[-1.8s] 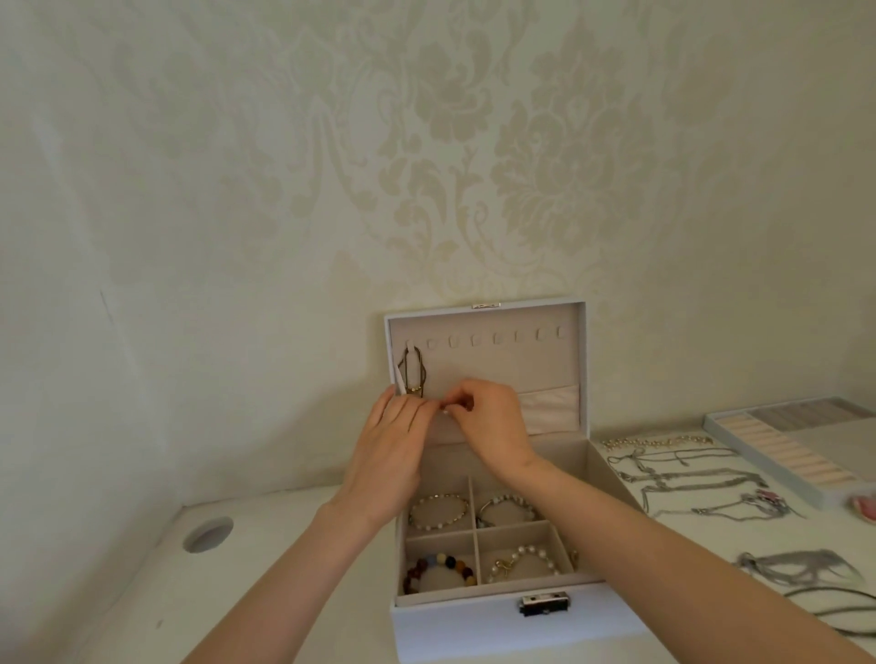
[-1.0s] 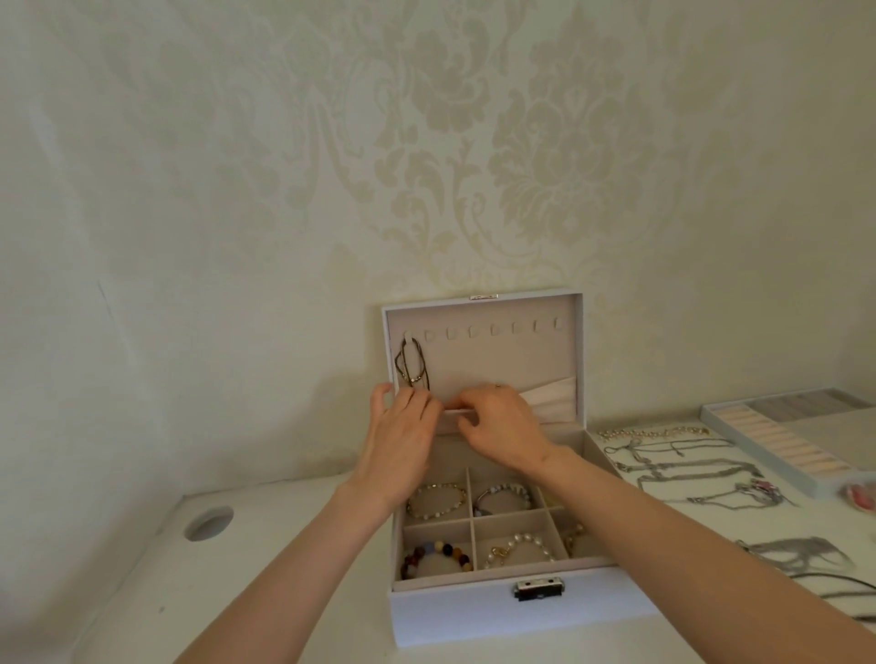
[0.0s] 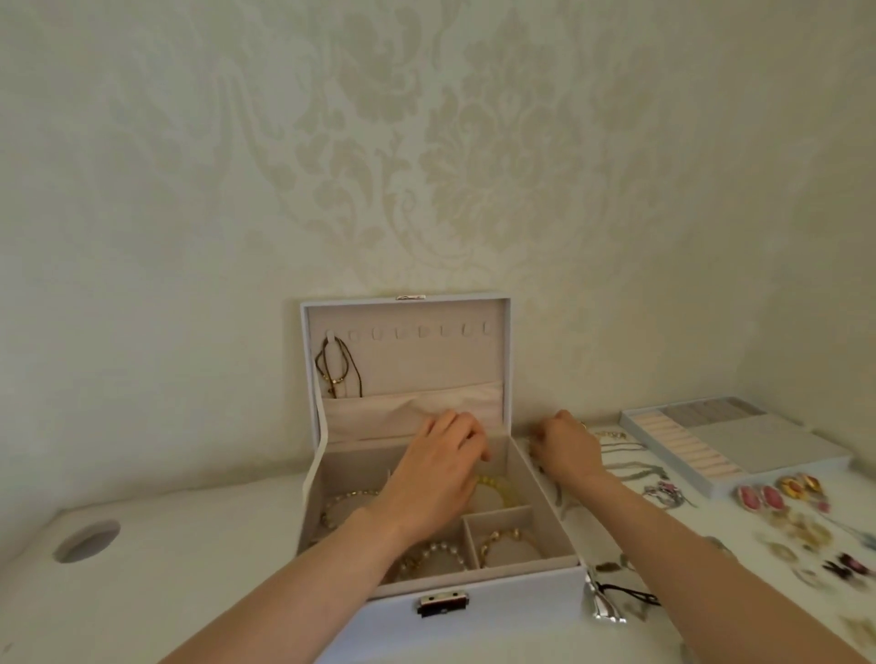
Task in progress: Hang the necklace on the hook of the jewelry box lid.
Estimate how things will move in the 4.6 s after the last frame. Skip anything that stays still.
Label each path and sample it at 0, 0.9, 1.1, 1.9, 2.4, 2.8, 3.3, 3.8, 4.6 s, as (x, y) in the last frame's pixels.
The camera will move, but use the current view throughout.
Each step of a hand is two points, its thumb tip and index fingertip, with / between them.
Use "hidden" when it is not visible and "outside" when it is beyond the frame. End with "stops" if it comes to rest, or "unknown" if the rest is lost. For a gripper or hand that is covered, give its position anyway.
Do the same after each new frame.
pearl bead necklace: (606, 434) (518, 392) (497, 389) (445, 408) (466, 395) (437, 440) (435, 448) (438, 440) (373, 419)
left hand: (468, 468)/(485, 462) (467, 455)/(487, 443) (469, 427)/(467, 391) (382, 401)/(401, 405) (409, 423)/(416, 431) (414, 412)/(421, 398) (405, 411)/(425, 410) (427, 398)/(426, 393) (333, 322)/(331, 331)
right hand: (539, 439)/(545, 440) (524, 361)/(522, 371) (492, 359)/(499, 370) (451, 413)/(458, 420) (479, 359)/(483, 374) (446, 410)/(449, 416) (434, 430)/(440, 437) (416, 387)/(419, 402) (369, 316)/(379, 341)

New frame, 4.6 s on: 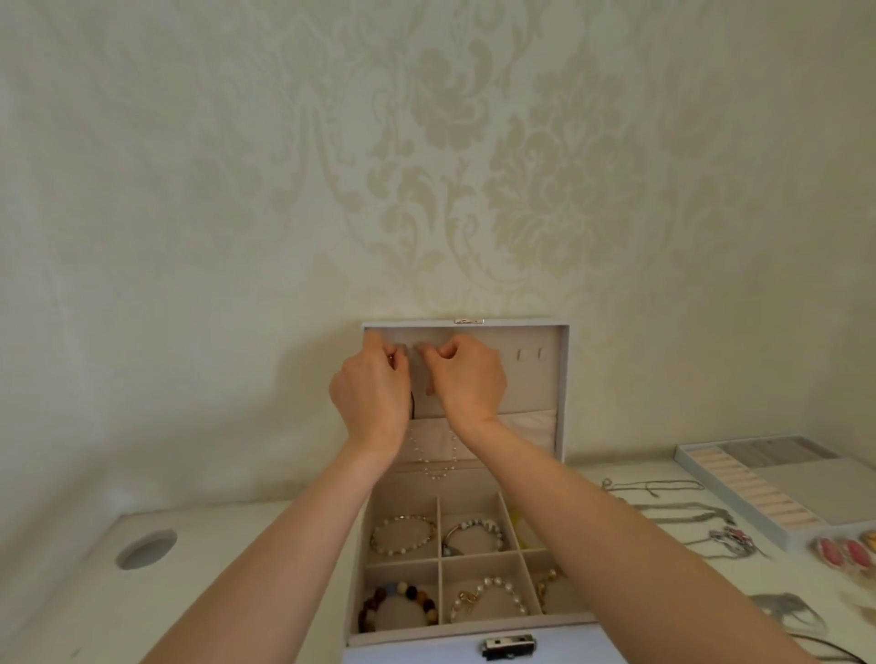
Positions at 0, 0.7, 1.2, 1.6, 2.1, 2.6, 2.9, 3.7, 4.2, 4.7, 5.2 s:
pearl bead necklace: (434, 445) (419, 416) (435, 419) (445, 423) (434, 428) (425, 412) (415, 391) stops
silver bow necklace: (649, 486) (649, 486) (649, 486) (649, 486) (649, 486) (649, 486) (649, 486) (649, 486) (649, 486) (664, 540) (664, 530)
left hand: (390, 343)/(387, 352) (408, 410)/(407, 403) (414, 446)/(428, 418) (411, 455)/(429, 394) (419, 476)/(435, 427) (425, 456)/(441, 400) (421, 468)/(436, 431) (450, 459)/(454, 437) (528, 488)/(542, 474) (522, 491)/(538, 485) (519, 491)/(537, 486)
right hand: (424, 338)/(433, 364) (419, 413)/(408, 406) (432, 454)/(431, 426) (457, 469)/(460, 447) (471, 433)/(473, 425) (472, 418)/(467, 410) (473, 430)/(456, 429) (503, 433)/(486, 419) (625, 480)/(594, 468) (598, 494)/(598, 488) (591, 470)/(584, 472)

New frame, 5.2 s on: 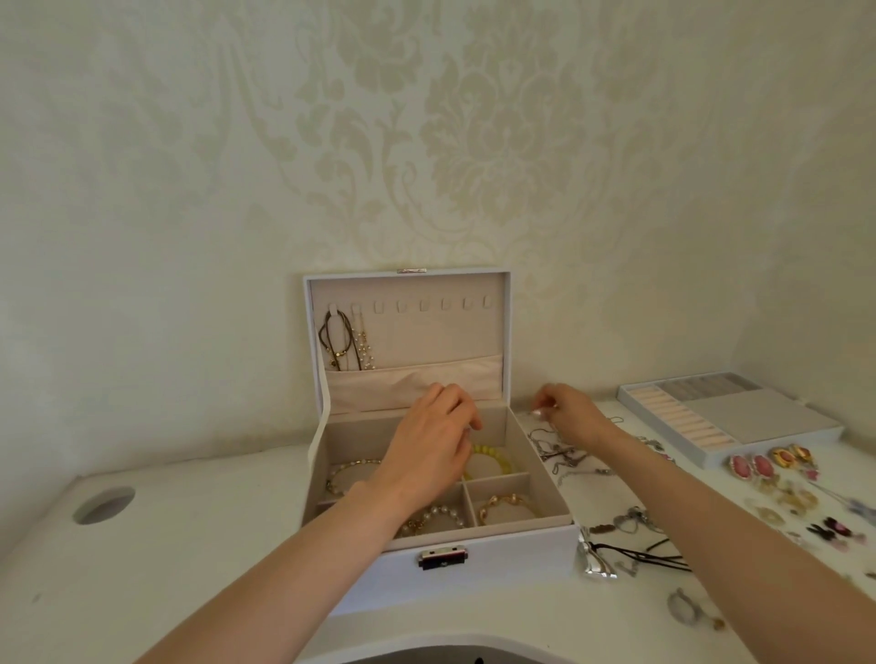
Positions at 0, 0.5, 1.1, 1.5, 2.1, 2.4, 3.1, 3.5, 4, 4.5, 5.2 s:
silver bow necklace: (543, 427) (504, 397) (445, 401) (433, 407) (409, 398) (382, 370) (333, 328) (326, 304) (315, 326) (330, 343) (337, 351)
left hand: (464, 430)/(480, 424) (479, 423)/(478, 417) (469, 400)/(456, 394) (440, 381)/(444, 385) (424, 384)/(431, 386) (396, 364)/(401, 367) (378, 354)/(379, 354) (371, 348)/(378, 354) (381, 376)/(389, 385) (402, 420)/(406, 429) (394, 369)/(399, 379)
right hand: (538, 411)/(532, 413) (502, 381)/(499, 377) (470, 397)/(456, 377) (466, 398)/(446, 377) (436, 378)/(431, 355) (430, 357)/(426, 338) (378, 311)/(388, 314) (379, 288)/(392, 293) (399, 298)/(409, 305) (413, 400)/(418, 408) (428, 430)/(431, 433)

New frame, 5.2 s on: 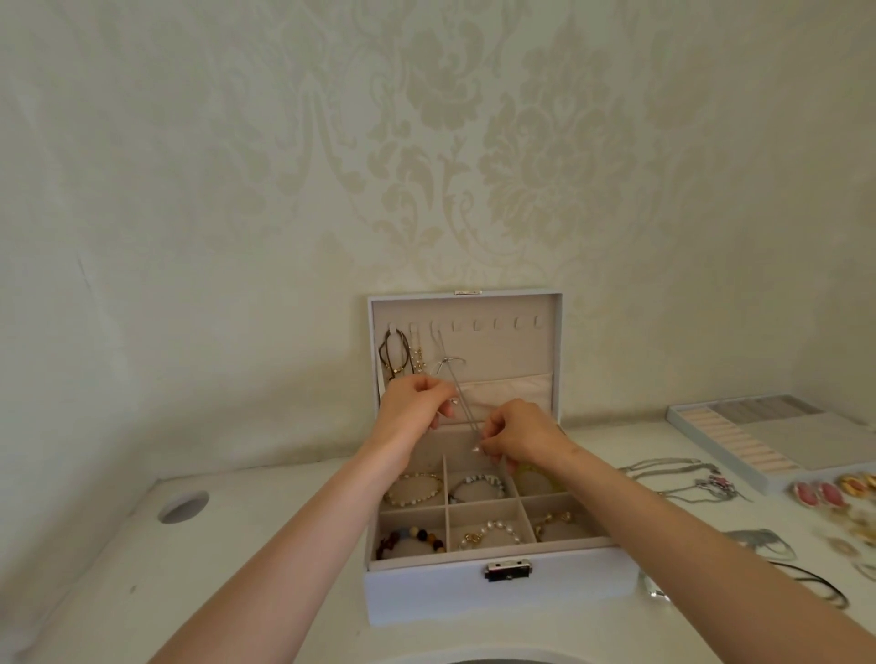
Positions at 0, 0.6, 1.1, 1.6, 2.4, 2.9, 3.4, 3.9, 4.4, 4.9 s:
silver bow necklace: (450, 372) (443, 368) (446, 363) (449, 363) (444, 364) (441, 366) (443, 362) (442, 364) (443, 360) (444, 355)
left hand: (451, 386)/(455, 396) (467, 403)/(466, 411) (462, 392)/(471, 374) (457, 416)/(467, 369) (466, 422)/(463, 392) (428, 364)/(417, 355) (425, 356)/(421, 354) (429, 362)/(422, 354) (437, 359)/(431, 349) (435, 355)/(429, 350)
right hand: (480, 446)/(484, 448) (464, 426)/(473, 420) (469, 407)/(471, 397) (486, 353)/(475, 348) (476, 377)/(463, 375) (445, 372)/(449, 372) (443, 379)/(443, 380) stops

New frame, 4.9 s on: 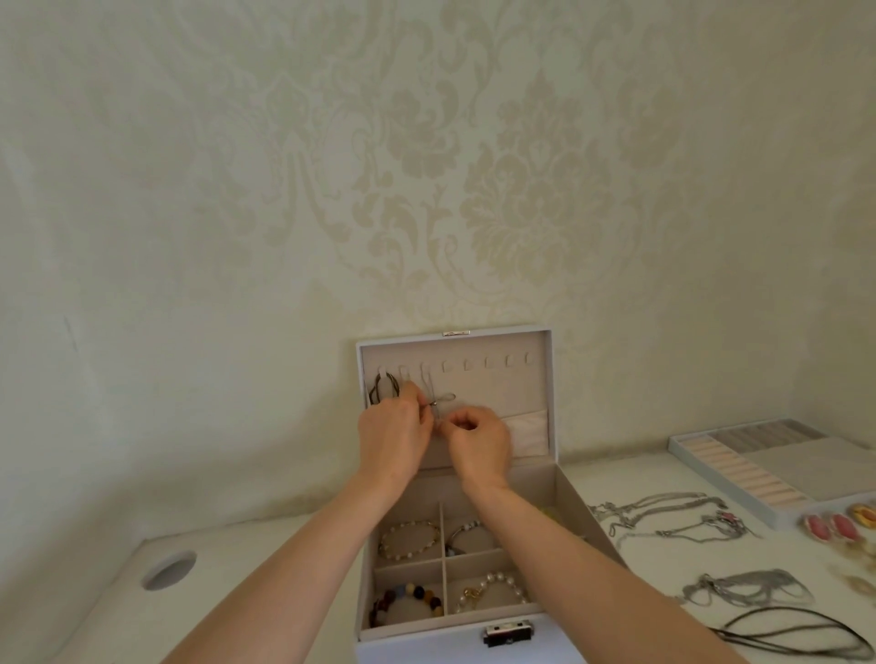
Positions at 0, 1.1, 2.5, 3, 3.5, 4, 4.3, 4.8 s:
silver charm chain necklace: (657, 505) (657, 505) (635, 517) (629, 520) (611, 501) (610, 501) (619, 489) (623, 454)
left hand: (427, 396)/(421, 392) (491, 448)/(490, 438) (566, 491)/(575, 484) (568, 494)/(576, 486) (566, 492)/(575, 483) (557, 486)/(568, 477) (559, 485)/(569, 477) (560, 455)/(559, 437)
right hand: (436, 422)/(439, 427) (503, 441)/(493, 437) (611, 468)/(615, 473) (623, 523)/(613, 507) (593, 489)/(590, 481) (607, 491)/(611, 495) (611, 462)/(619, 468) (585, 413)/(592, 421)

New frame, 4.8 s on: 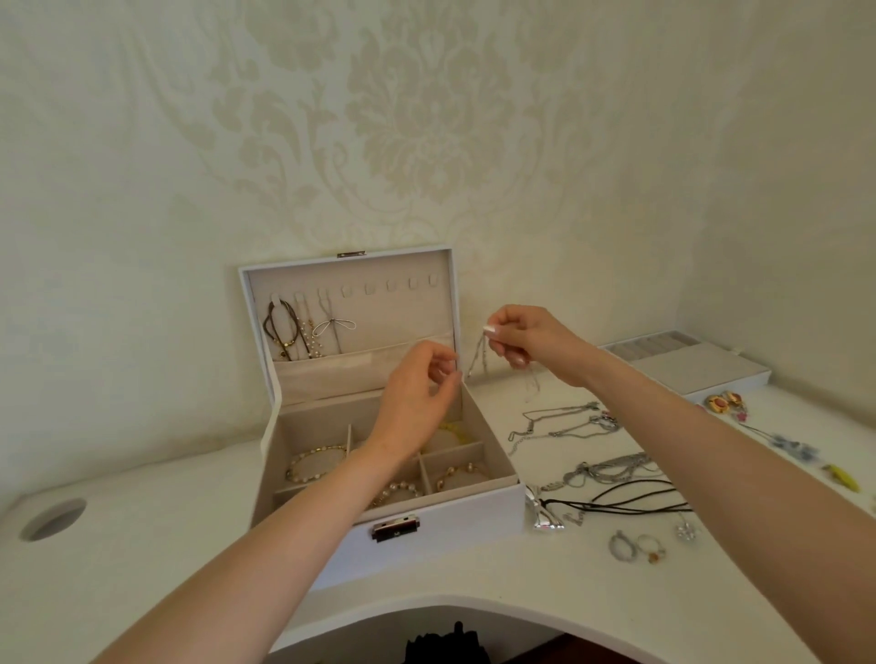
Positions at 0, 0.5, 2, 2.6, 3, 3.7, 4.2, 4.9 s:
silver charm chain necklace: (487, 353) (430, 359) (391, 374) (391, 391) (394, 395) (393, 399) (393, 402) (404, 409)
left hand: (459, 370)/(458, 353) (414, 351)/(425, 365) (393, 363)/(405, 361) (402, 379)/(408, 376) (406, 374)/(409, 376) (416, 375)/(420, 375) (416, 376)/(427, 369) (412, 383)/(421, 378)
right hand: (485, 331)/(490, 337) (443, 342)/(439, 335) (405, 346)/(412, 350) (402, 338)/(421, 346) (396, 333)/(417, 346) (385, 353)/(405, 361) (388, 360)/(406, 369) (392, 362)/(414, 368)

